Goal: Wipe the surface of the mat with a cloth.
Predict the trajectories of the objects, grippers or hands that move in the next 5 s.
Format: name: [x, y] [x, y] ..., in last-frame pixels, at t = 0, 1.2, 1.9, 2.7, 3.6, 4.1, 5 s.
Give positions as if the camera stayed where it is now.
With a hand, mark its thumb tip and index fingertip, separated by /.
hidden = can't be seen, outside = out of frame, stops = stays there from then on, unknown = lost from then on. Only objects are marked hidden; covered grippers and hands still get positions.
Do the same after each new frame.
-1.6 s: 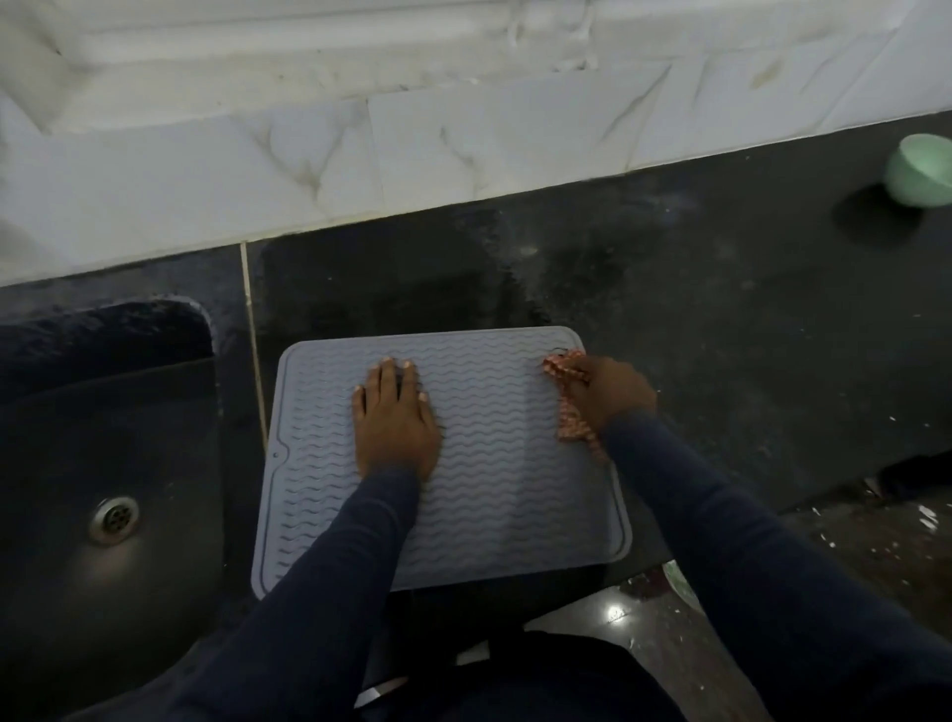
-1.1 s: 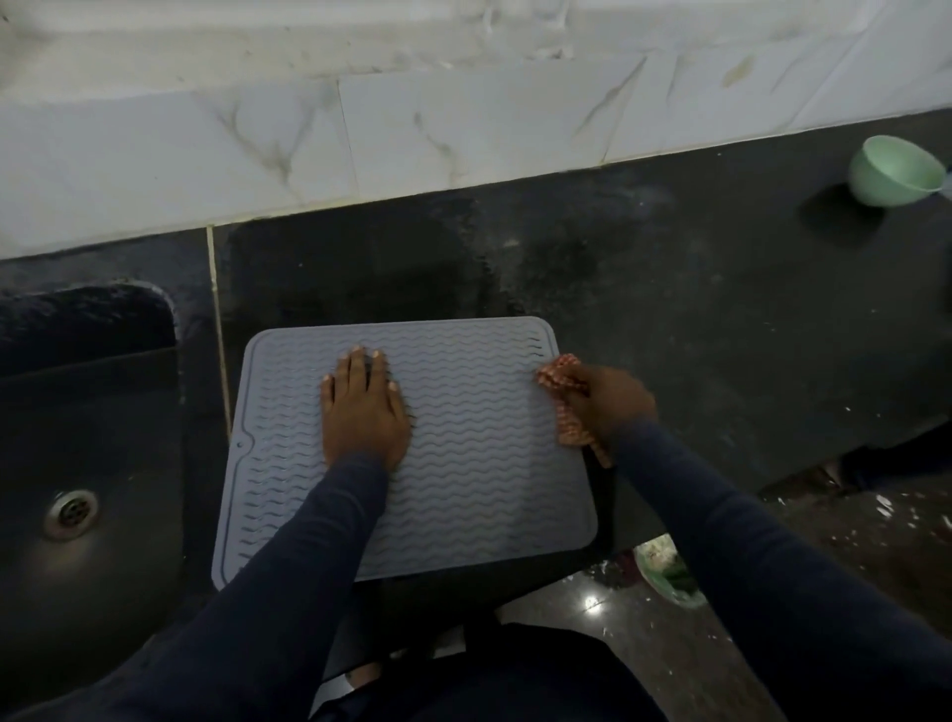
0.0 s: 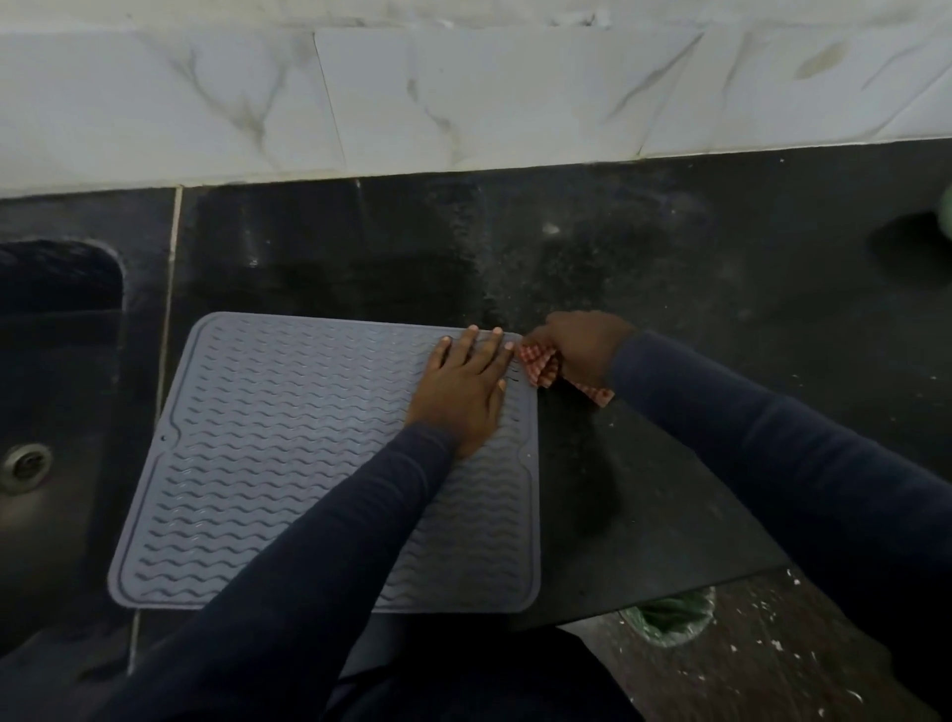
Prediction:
red checkered cloth: [550, 371] [574, 507] [544, 605] [430, 662] [503, 606] [422, 482] [470, 370]
left hand: [503, 379]/[507, 339] [503, 382]/[504, 341] [494, 501]/[507, 455] [422, 509]/[441, 462] [330, 515]/[351, 470] [306, 469]/[304, 421] [307, 467]/[307, 416]
right hand: [562, 361]/[519, 338] [585, 486]/[529, 457] [552, 607]/[520, 559] [392, 627]/[415, 578] [491, 571]/[526, 582] [401, 468]/[432, 448] [469, 338]/[481, 340]

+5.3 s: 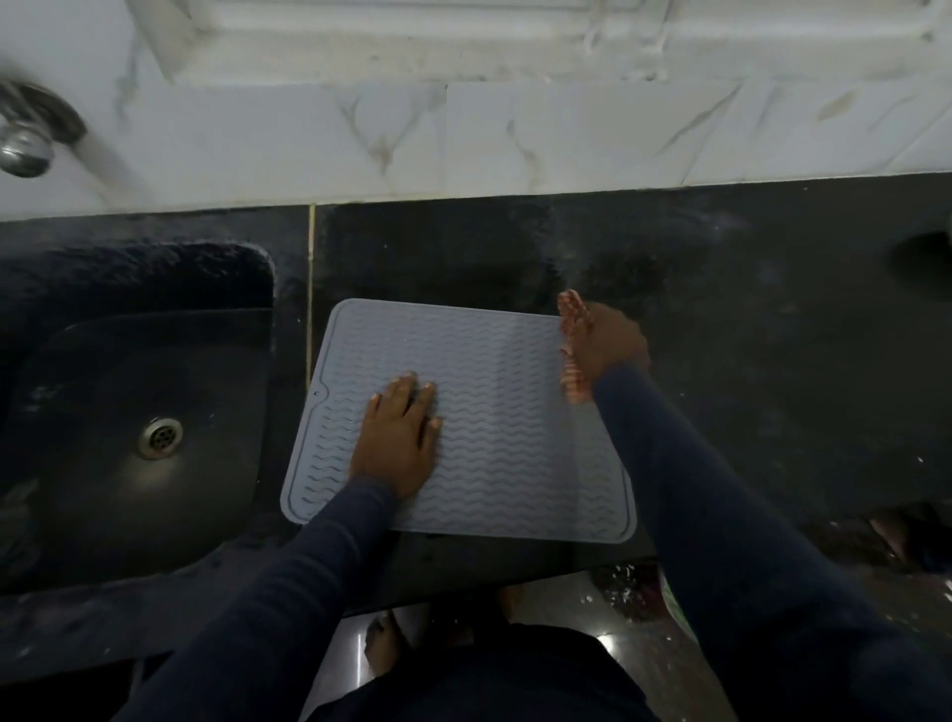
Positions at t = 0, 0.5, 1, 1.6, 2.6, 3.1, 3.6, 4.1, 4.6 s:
red checkered cloth: [573, 342] [393, 470] [423, 415] [465, 442] [395, 446] [332, 479] [300, 500] [412, 505] [464, 498]
left hand: [435, 415]/[426, 382] [394, 421]/[428, 424] [438, 440]/[427, 419] [512, 485]/[451, 441] [416, 484]/[398, 447] [340, 500]/[324, 471] [323, 512]/[286, 516] [425, 525]/[390, 518] [472, 523]/[453, 501]
right hand: [569, 293]/[572, 321] [392, 444]/[370, 426] [513, 398]/[513, 426] [525, 429]/[531, 449] [530, 422]/[529, 435] [531, 424]/[531, 444] stops

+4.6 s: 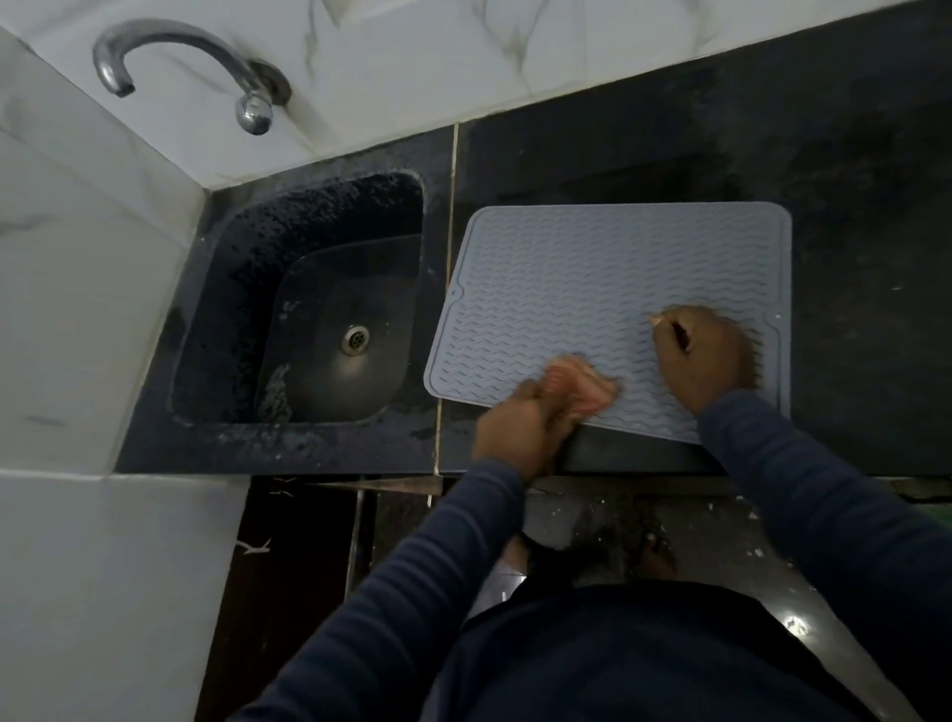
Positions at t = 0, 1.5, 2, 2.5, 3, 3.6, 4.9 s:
red checkered cloth: [577, 389] [442, 348] [434, 331] [490, 327] [592, 320] [613, 308] [584, 269]
left hand: [582, 410]/[569, 393] [457, 359]/[442, 348] [451, 336]/[421, 336] [496, 336]/[472, 337] [593, 341]/[579, 322] [626, 330]/[608, 320] [593, 277]/[578, 268]
right hand: [660, 316]/[661, 340] [632, 297]/[656, 261] [633, 297]/[657, 260] [642, 295]/[657, 264] [647, 297]/[654, 264] [637, 305]/[655, 259] [674, 267]/[686, 240]

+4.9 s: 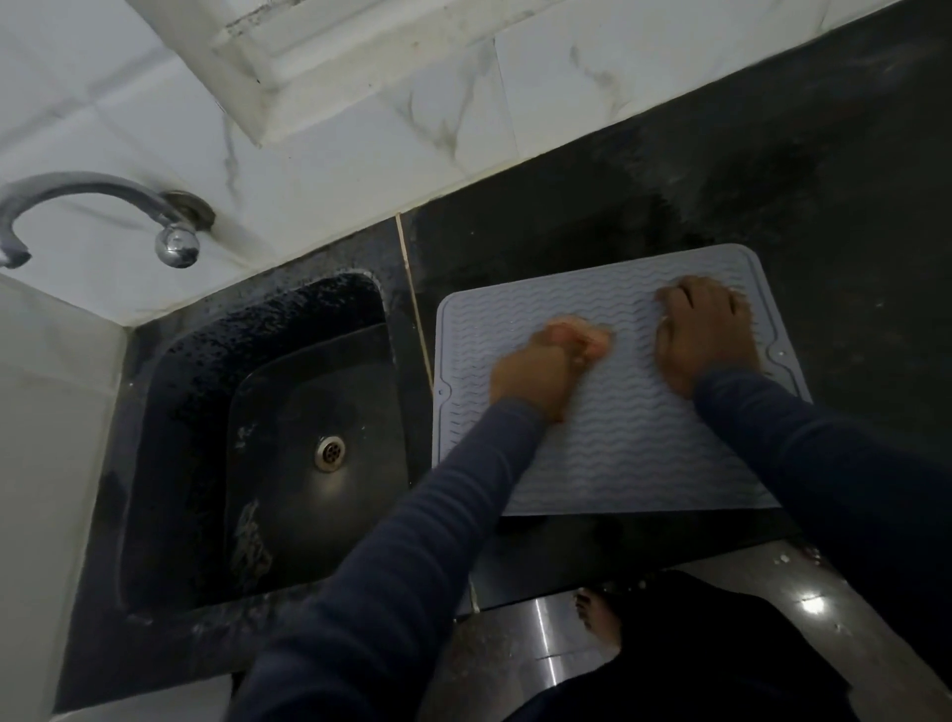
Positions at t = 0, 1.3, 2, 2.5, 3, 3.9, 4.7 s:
red checkered cloth: [577, 342] [503, 355] [439, 364] [528, 385] [625, 399] [494, 426] [631, 367]
left hand: [591, 351]/[568, 341] [506, 365]/[492, 368] [455, 372]/[426, 384] [535, 401]/[510, 400] [639, 417]/[611, 407] [518, 432]/[492, 435] [654, 378]/[618, 378]
right hand: [664, 323]/[666, 293] [663, 323]/[666, 297] [663, 323]/[667, 299] [665, 324]/[670, 296] [650, 325]/[647, 289] [645, 330]/[647, 295] [630, 306]/[638, 271]

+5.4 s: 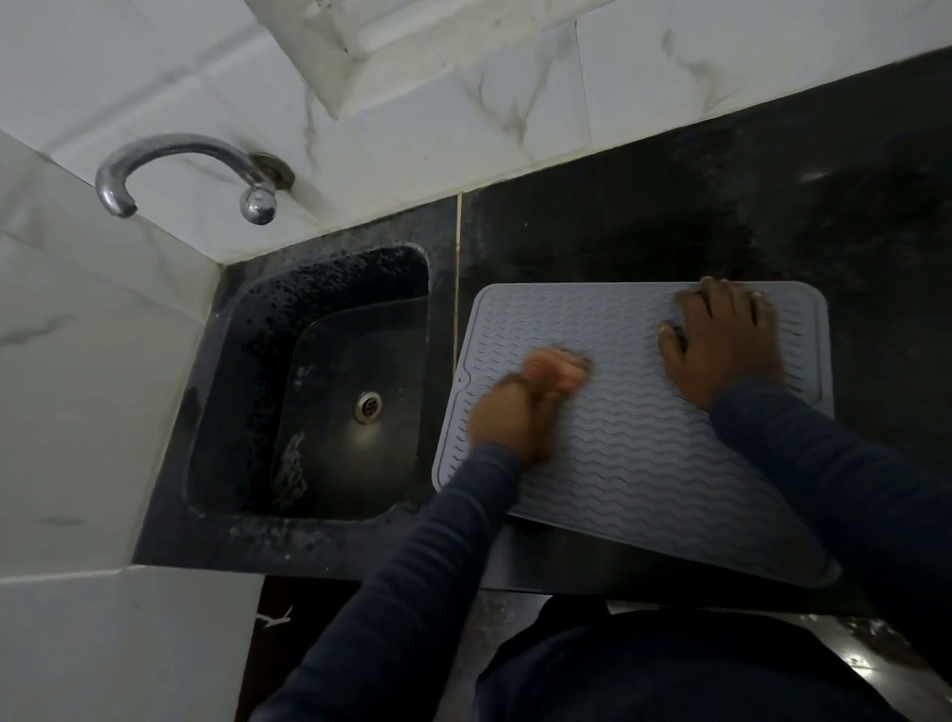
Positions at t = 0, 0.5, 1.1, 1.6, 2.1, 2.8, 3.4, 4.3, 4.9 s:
red checkered cloth: [555, 372] [563, 355] [619, 382] [524, 362] [571, 357] [533, 333] [527, 324] [586, 337] [609, 401]
left hand: [569, 384]/[551, 388] [573, 390]/[527, 327] [619, 417]/[584, 367] [512, 380]/[503, 358] [574, 371]/[546, 368] [533, 352]/[523, 344] [539, 330]/[524, 342] [607, 343]/[590, 340] [610, 427]/[610, 403]
right hand: [668, 328]/[687, 298] [665, 327]/[686, 298] [664, 329]/[685, 299] [666, 328]/[687, 297] [671, 325]/[687, 295] [682, 303]/[689, 297] stops

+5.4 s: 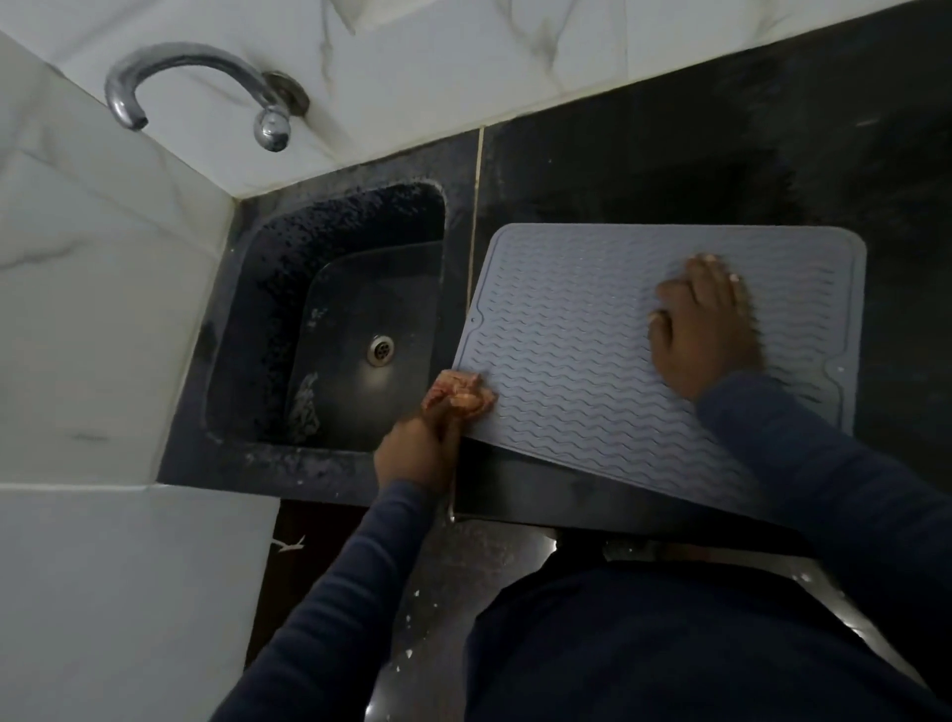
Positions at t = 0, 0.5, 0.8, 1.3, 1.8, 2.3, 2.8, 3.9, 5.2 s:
red checkered cloth: [458, 397] [466, 378] [627, 392] [602, 353] [552, 325] [491, 309] [500, 291] [499, 275] [614, 227]
left hand: [456, 407]/[451, 395] [465, 389]/[453, 387] [639, 423]/[620, 411] [607, 372]/[597, 361] [569, 337]/[560, 324] [514, 310]/[499, 321] [503, 304]/[481, 315] [499, 284]/[476, 307] [614, 236]/[589, 248]
right hand: [659, 314]/[666, 292] [660, 309]/[668, 286] [661, 308]/[666, 286] [663, 312]/[664, 285] [663, 312]/[664, 285] [666, 313]/[663, 279] [673, 317]/[667, 292] [707, 253]/[703, 222] [698, 228]/[710, 221]

